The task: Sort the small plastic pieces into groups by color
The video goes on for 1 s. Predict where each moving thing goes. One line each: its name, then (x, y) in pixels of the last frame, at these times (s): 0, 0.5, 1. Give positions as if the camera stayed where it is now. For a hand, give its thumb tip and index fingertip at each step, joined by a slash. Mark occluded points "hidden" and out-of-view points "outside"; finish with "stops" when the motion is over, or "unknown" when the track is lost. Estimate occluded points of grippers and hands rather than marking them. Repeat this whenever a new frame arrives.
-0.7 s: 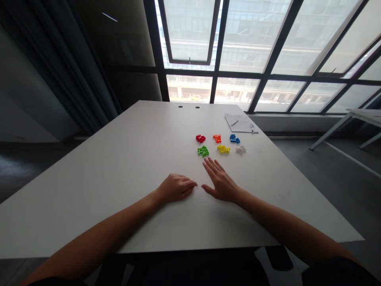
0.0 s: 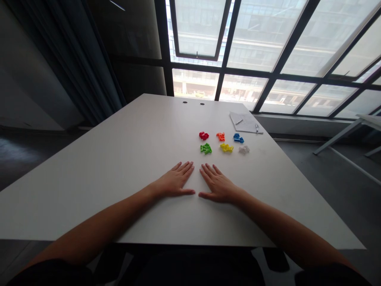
left hand: (194, 193)/(196, 167) (190, 171)/(186, 174) (184, 168)/(175, 172)
right hand: (198, 197)/(198, 170) (204, 178)/(203, 178) (206, 182)/(216, 187)

